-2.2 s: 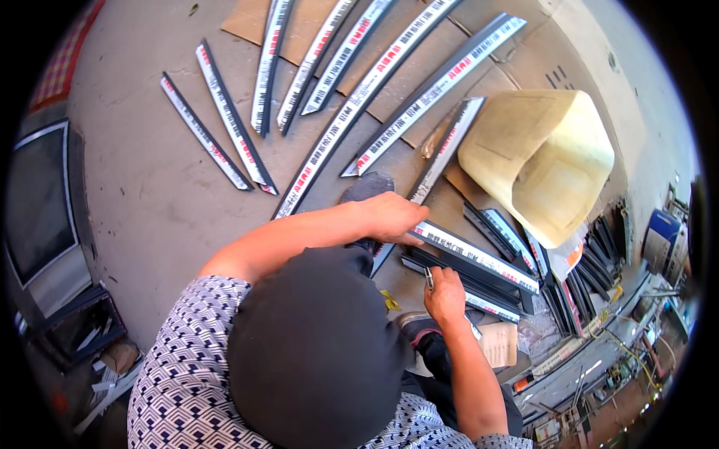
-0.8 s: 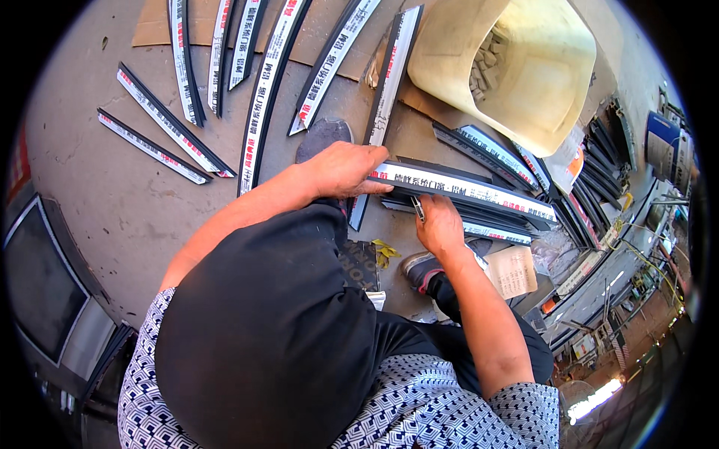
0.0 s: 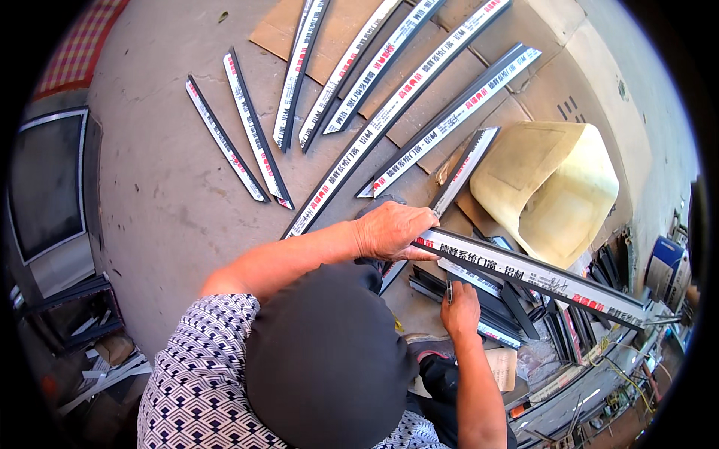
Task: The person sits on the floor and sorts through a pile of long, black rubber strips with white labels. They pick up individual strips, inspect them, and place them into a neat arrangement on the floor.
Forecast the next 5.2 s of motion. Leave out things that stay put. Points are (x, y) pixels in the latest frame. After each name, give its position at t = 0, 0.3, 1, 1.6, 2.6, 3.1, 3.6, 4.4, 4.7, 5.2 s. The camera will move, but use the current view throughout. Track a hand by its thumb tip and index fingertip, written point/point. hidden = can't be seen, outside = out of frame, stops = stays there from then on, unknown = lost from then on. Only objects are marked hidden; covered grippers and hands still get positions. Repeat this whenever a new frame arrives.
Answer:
black strip with white label: (534, 276) (533, 201) (445, 89) (381, 92) (340, 105) (331, 104) (338, 103) (448, 108) (449, 105) (288, 72)
left hand: (431, 258)/(432, 225) (430, 227)/(416, 194) (392, 191)/(371, 179) (364, 190)/(345, 186) (342, 197)/(329, 197) (338, 192)/(326, 198) (339, 194)/(327, 198) (393, 186)/(371, 177) (396, 182)/(375, 173) (307, 154)/(299, 163)

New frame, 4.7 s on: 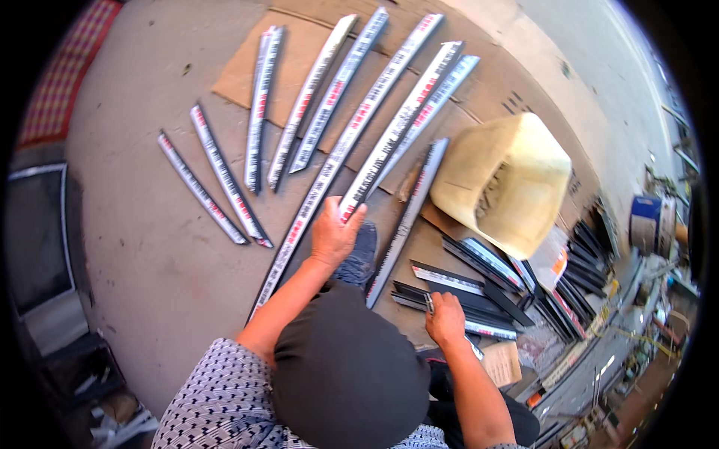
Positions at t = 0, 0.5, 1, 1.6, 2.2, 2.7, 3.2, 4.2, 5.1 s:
black strip with white label: (399, 127) (246, 121) (188, 217) (190, 222) (204, 222) stops
short black strip with white label: hidden hidden hidden hidden hidden (522, 265) (522, 265) (517, 255) (522, 246)
small marker pen: (429, 303) (431, 299) hidden hidden (419, 291) (398, 285) (393, 278) hidden hidden
left hand: (362, 207)/(342, 202) (277, 194)/(271, 204) (232, 237)/(241, 250) (240, 246)/(234, 264) (235, 229)/(225, 232) (397, 281)/(394, 267) (400, 286)/(396, 283) (391, 270)/(390, 267) (359, 258)/(358, 253)
right hand: (428, 314)/(433, 302) (431, 309)/(435, 300) (434, 304)/(436, 298) (435, 297)/(436, 288) (421, 299)/(424, 288) (406, 294)/(406, 283) (403, 293)/(405, 280) (509, 265)/(522, 255) (522, 261)/(528, 252)

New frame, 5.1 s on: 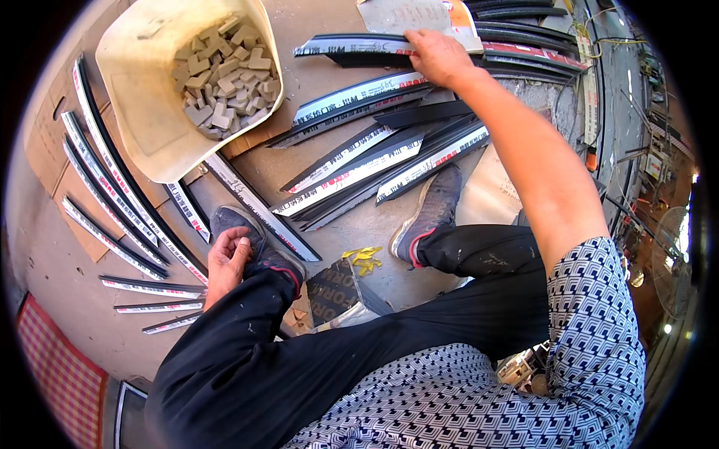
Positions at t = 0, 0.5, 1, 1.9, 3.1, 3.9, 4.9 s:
short black strip with white label: (368, 47) (385, 51) (378, 71) (369, 84) (367, 93) (473, 274) (360, 97)
left hand: (246, 238)/(248, 231) (243, 228)/(246, 224) (241, 226)/(245, 224) (239, 225)/(243, 224) (238, 224)/(243, 223) (92, 276)/(110, 260) (333, 372)/(306, 327)
right hand: (413, 52)/(409, 37) (439, 65)/(435, 45) (429, 72)/(418, 52) (419, 80)/(406, 63) (436, 84)/(418, 64) (506, 184)/(509, 172) (413, 93)/(396, 74)

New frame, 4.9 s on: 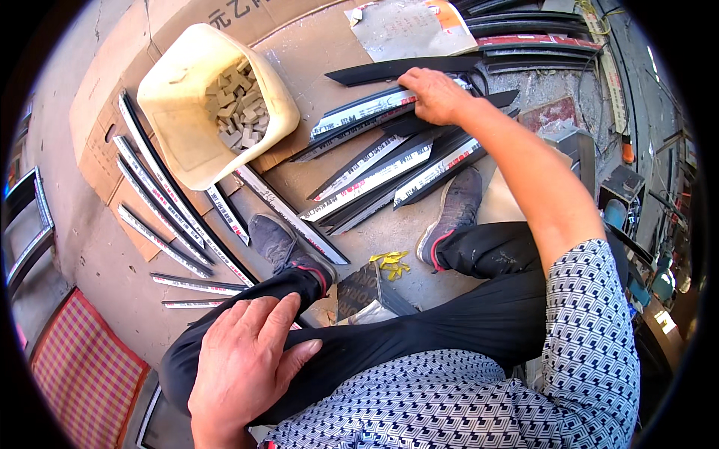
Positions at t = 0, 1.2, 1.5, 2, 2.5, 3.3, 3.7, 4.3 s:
short black strip with white label: (368, 110) (366, 99) (366, 70) (352, 26) (356, 25) (369, 27) stops
short black strip with white label: (365, 122) (364, 121) (363, 95) (344, 40) (343, 41) (351, 41) stops
right hand: (421, 100)/(402, 84) (415, 112)/(415, 94) (420, 87)/(415, 71) (391, 37)/(396, 24) (399, 36)/(395, 18) (423, 68)/(414, 60) (425, 78)/(415, 58) (413, 76)/(404, 59)

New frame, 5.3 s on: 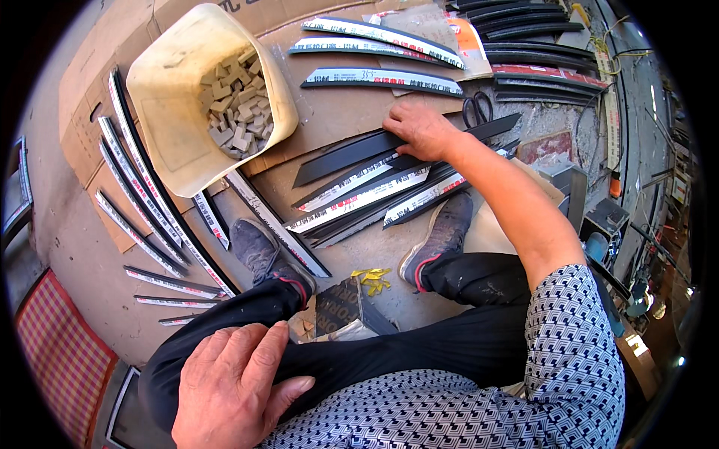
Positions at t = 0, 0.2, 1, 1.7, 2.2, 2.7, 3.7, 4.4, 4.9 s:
black mitred strip with white label: (359, 153) (359, 152) (369, 132) (370, 129) (371, 125) (372, 122) (382, 119) (380, 118) (389, 124)
left hand: (305, 382)/(285, 326) (304, 383)/(286, 326) (302, 382)/(285, 325) (298, 382)/(285, 325) (299, 383)/(285, 326) (321, 390)/(278, 329) (304, 386)/(286, 330) stops
right hand: (401, 150)/(392, 128) (402, 151)/(393, 134) (413, 122)/(411, 114) (417, 120)/(412, 112) (415, 119)/(413, 108) (416, 130)/(409, 109) (389, 116)/(415, 120) (364, 109)/(366, 125) (367, 119)/(369, 129)

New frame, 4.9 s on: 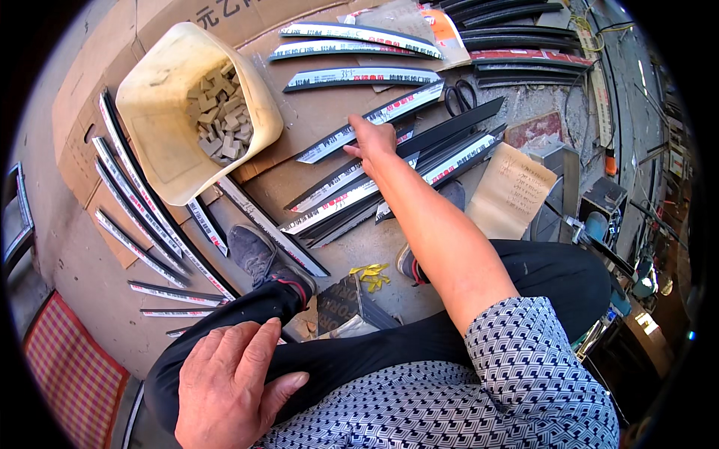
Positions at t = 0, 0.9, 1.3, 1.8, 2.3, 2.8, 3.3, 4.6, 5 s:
black mitred strip with white label: (373, 120) (357, 45) (372, 112) (357, 126) (353, 146) (352, 169) (349, 188) (348, 191) (359, 161)
long black strip with white label: (346, 200) (346, 200) (346, 200) (346, 200) (346, 200) (346, 200) (346, 200) (346, 201) (355, 171)
left hand: (296, 378)/(276, 324) (314, 385)/(270, 328) stops
right hand: (351, 118)/(355, 128) (386, 85)/(390, 55) (400, 119)/(378, 97) (383, 128)/(360, 110) (386, 148)/(362, 128) (378, 168)/(356, 153) (370, 185)/(352, 175) (360, 198)/(347, 182) (377, 167)/(366, 149)

